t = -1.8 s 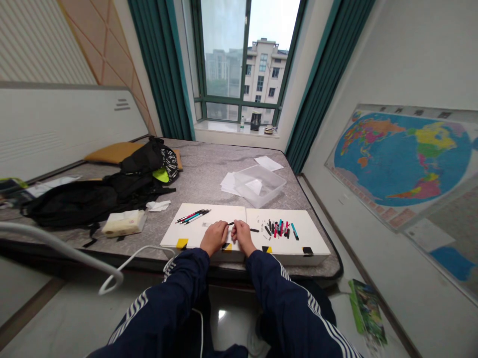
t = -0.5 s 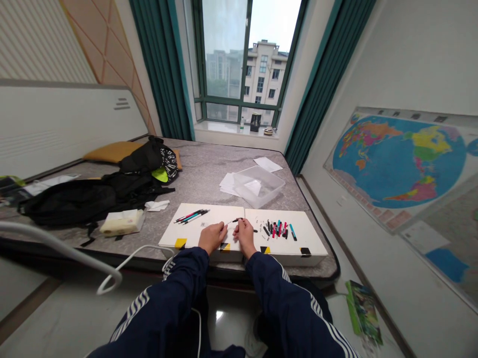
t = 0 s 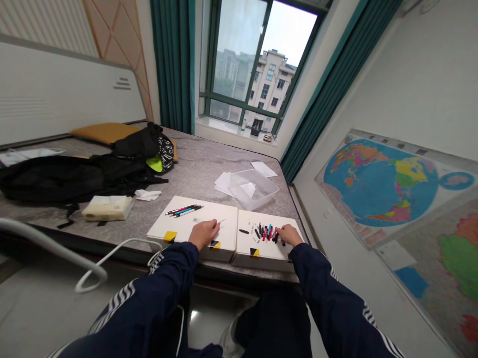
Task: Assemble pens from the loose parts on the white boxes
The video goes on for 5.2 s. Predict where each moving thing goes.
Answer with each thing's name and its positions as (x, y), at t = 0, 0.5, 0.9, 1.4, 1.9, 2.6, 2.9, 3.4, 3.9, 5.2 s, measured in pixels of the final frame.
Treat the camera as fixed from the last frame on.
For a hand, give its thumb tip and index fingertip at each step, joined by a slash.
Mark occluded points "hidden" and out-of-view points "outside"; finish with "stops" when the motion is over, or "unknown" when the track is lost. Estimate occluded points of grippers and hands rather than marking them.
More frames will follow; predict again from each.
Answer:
thin pen refill: (219, 223) (218, 222) (218, 222) (218, 222) (220, 220) (215, 219) (213, 219) (210, 218) (216, 219) (214, 221)
left hand: (220, 225)/(215, 229) (219, 223)/(215, 228) (218, 224)/(216, 227) (218, 224)/(215, 227) (218, 225)/(218, 226) (216, 227)/(218, 227) (216, 224)/(219, 223) (207, 213)/(207, 214) (212, 214)/(210, 217) (209, 213)/(208, 223)
right hand: (278, 229)/(280, 236) (262, 217)/(264, 228) (221, 217)/(220, 222) (262, 232)/(268, 236) (227, 224)/(225, 227) (275, 227)/(277, 232) (270, 221)/(271, 229) (216, 220)/(214, 222) (225, 219)/(223, 224) (222, 220)/(218, 230)

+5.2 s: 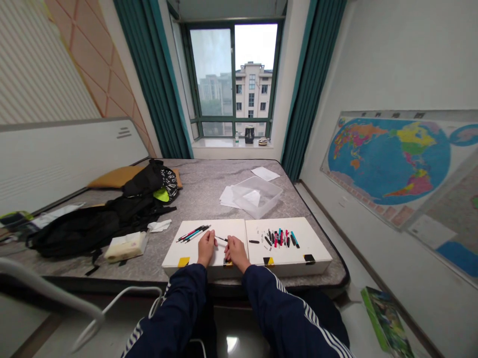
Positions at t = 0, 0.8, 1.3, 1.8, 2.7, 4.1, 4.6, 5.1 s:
right hand: (228, 236)/(226, 247) (230, 234)/(229, 242) (229, 235)/(228, 244) (232, 233)/(230, 242) (229, 235)/(227, 248) (229, 235)/(229, 243) (229, 235)/(230, 239) (278, 227)/(277, 228)

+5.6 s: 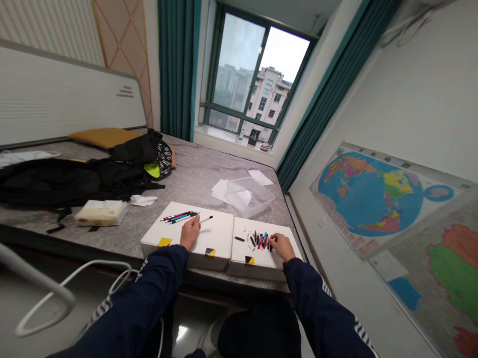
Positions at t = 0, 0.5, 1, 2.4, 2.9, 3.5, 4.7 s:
thin pen refill: (205, 220) (210, 225) (215, 232) (258, 241) hidden hidden hidden
left hand: (198, 217)/(200, 227) (205, 220)/(202, 231) (204, 219)/(201, 230) (202, 218)/(200, 230) (207, 223)/(206, 236) (202, 218)/(202, 233) (201, 218)/(208, 223)
right hand: (271, 238)/(272, 241) (219, 228)/(218, 232) (222, 229)/(222, 232) (259, 244)/(255, 239) (208, 231)/(203, 230) (265, 238)/(261, 238) (201, 235)/(198, 228)

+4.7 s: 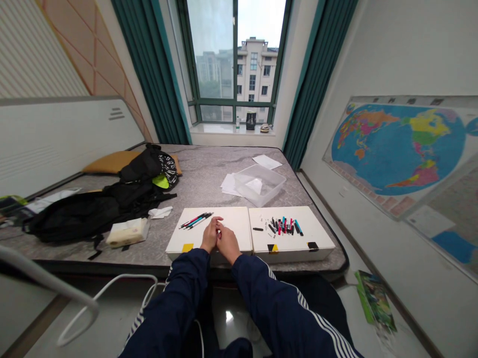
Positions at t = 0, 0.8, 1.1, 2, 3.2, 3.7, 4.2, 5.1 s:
left hand: (214, 219)/(222, 221) (219, 221)/(226, 223) (219, 221)/(226, 228) (226, 224)/(227, 228) (239, 238)/(236, 224) unknown
right hand: (218, 234)/(214, 228) (226, 234)/(226, 230) (267, 230)/(265, 227) (250, 247)/(245, 237) (322, 237)/(327, 235) (320, 238)/(325, 237) unknown

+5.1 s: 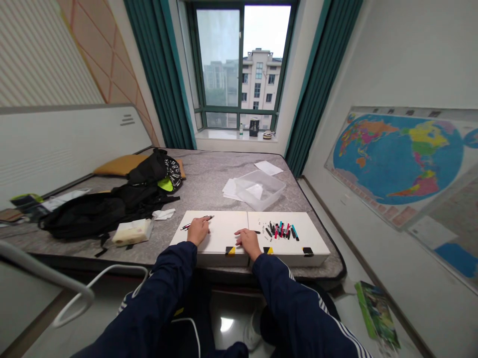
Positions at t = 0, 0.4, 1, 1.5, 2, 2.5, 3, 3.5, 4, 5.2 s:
black pen: (199, 222) (201, 221) (220, 225) (232, 234) (234, 232) (235, 233) (234, 233) (229, 232) stops
left hand: (207, 220)/(211, 223) (207, 223)/(207, 220) (216, 230)/(223, 224) (234, 237)/(236, 233) (236, 237)/(234, 233) (233, 235)/(233, 236) (234, 236)/(233, 235) (232, 233)/(230, 230) stops
right hand: (240, 231)/(236, 235) (242, 237)/(239, 242) (241, 229)/(239, 241) (242, 228)/(240, 240) (240, 230)/(240, 235) (239, 230)/(239, 236) (240, 229)/(242, 233) (264, 228)/(262, 227) (280, 219)/(278, 219) (231, 225)/(233, 233)

